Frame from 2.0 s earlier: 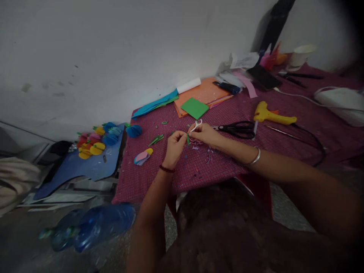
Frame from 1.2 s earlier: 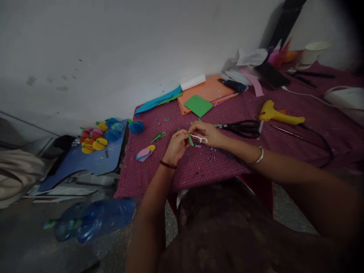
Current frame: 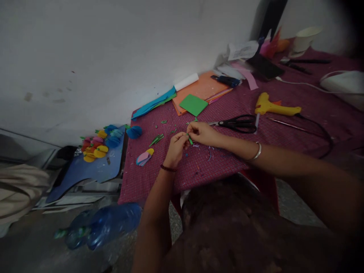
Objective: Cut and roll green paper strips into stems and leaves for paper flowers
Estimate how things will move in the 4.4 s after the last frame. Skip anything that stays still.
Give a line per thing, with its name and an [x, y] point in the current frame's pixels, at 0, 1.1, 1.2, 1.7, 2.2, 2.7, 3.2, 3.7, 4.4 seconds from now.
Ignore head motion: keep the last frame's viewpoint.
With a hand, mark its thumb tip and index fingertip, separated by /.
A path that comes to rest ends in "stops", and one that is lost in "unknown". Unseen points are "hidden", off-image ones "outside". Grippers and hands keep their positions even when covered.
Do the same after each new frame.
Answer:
green paper strip: [190, 140] [187, 137] [188, 139] [182, 141] [184, 141] [183, 142] [187, 141] [188, 139] [188, 137]
left hand: [189, 136]/[187, 141] [188, 135]/[187, 141] [187, 134]/[187, 141] [181, 134]/[183, 139] [185, 135]/[184, 141] [185, 136]/[184, 140] [188, 136]/[187, 141] stops

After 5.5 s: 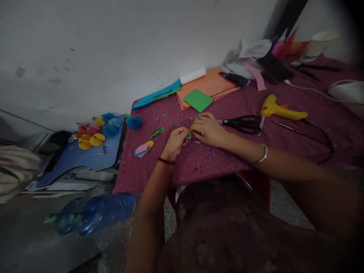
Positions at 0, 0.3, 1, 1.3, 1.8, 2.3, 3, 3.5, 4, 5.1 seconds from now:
small white plastic pick: hidden [200, 132] hidden hidden hidden [196, 131] hidden hidden [193, 130] [197, 126]

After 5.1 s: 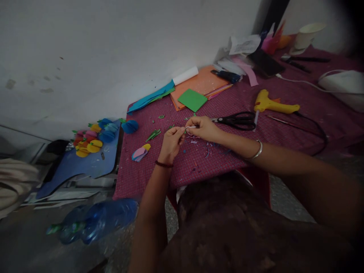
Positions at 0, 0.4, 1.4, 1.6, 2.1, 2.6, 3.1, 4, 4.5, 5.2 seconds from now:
small white plastic pick: [192, 127] [192, 127] [190, 126] [190, 126] [191, 126] [191, 127] [193, 128] [195, 128] [201, 116] [198, 128]
green paper strip: [185, 130] [186, 131] [186, 129] [186, 130] hidden hidden hidden [192, 138] stops
left hand: [186, 127]/[184, 134] [187, 130]/[187, 134] [185, 129]/[184, 134] [187, 129]/[185, 134] [190, 131]/[188, 134] [192, 133]/[190, 137] [193, 136]/[190, 139] [194, 138]/[191, 141] [191, 140]/[189, 142] [192, 141]/[191, 143]
right hand: [187, 130]/[189, 130] [189, 130]/[189, 131] [185, 129]/[189, 129] [185, 129]/[189, 129] [187, 129]/[190, 130] [185, 132]/[193, 132] [186, 135]/[195, 136] [191, 135]/[194, 134] [195, 125]/[199, 124] [197, 135]/[197, 133]

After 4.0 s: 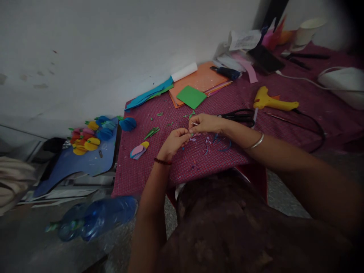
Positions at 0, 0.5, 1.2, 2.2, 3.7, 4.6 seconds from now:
small white plastic pick: [194, 125] [199, 113] [197, 126] [198, 126] [199, 120] [199, 119]
green paper strip: [191, 135] [191, 134] [193, 135] [193, 135] [152, 132] hidden
left hand: [192, 136]/[190, 139] [190, 137]/[188, 140] [191, 139]/[190, 140] [190, 139]/[190, 141] [150, 132]/[148, 135] [167, 126]/[172, 125]
right hand: [190, 133]/[193, 131] [194, 122]/[198, 121] [196, 132]/[196, 131] [197, 134]/[198, 135] [195, 126]/[197, 127] [198, 125]/[197, 125]

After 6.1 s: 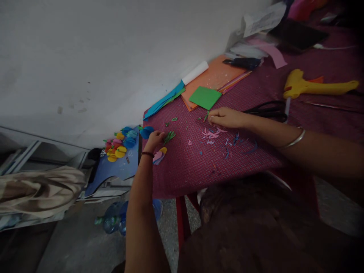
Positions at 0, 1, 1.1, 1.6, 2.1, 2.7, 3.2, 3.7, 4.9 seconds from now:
small white plastic pick: [213, 117] [205, 127] [207, 126] [207, 127] [207, 129] [208, 128] [208, 134] [206, 127] [190, 116]
green paper strip: [166, 137] hidden hidden [198, 130] [199, 133] [202, 135] [201, 138] hidden [185, 127]
left hand: [165, 134]/[164, 140] [195, 131]/[195, 135] [198, 131]/[198, 135] [192, 130]/[193, 132] [196, 134]/[197, 138] [198, 137]/[199, 141] [200, 140]/[201, 143] [172, 129]/[173, 133] [187, 126]/[185, 123]
right hand: [208, 123]/[213, 126] [197, 135]/[202, 136] [197, 136]/[204, 135] [199, 134]/[207, 136] [201, 136]/[207, 137] [205, 134]/[205, 136] [207, 138]/[210, 140] [199, 132]/[202, 134] [186, 120]/[187, 121]

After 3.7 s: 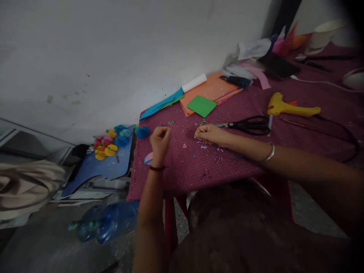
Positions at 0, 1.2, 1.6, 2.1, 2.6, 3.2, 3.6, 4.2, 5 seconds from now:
small white plastic pick: [201, 132] [188, 120] [203, 119] [199, 125] [201, 125] [205, 122] [205, 126] [200, 124] [200, 124]
green paper strip: hidden [182, 129] [192, 130] [197, 130] [198, 133] [197, 126] [200, 127] [198, 131] [198, 131]
left hand: [170, 130]/[171, 134] [185, 129]/[183, 126] [195, 123]/[192, 126] [198, 127]/[196, 126] [200, 127]/[198, 128] [195, 126]/[191, 126] [200, 130]/[201, 130] [196, 126]/[193, 129] [199, 127]/[198, 129]
right hand: [195, 136]/[197, 138] [184, 123]/[185, 124] [202, 115]/[199, 120] [199, 127]/[196, 123] [199, 127]/[196, 124] [198, 126]/[201, 129] [202, 129]/[205, 131] [198, 126]/[199, 128] [200, 127]/[195, 126]

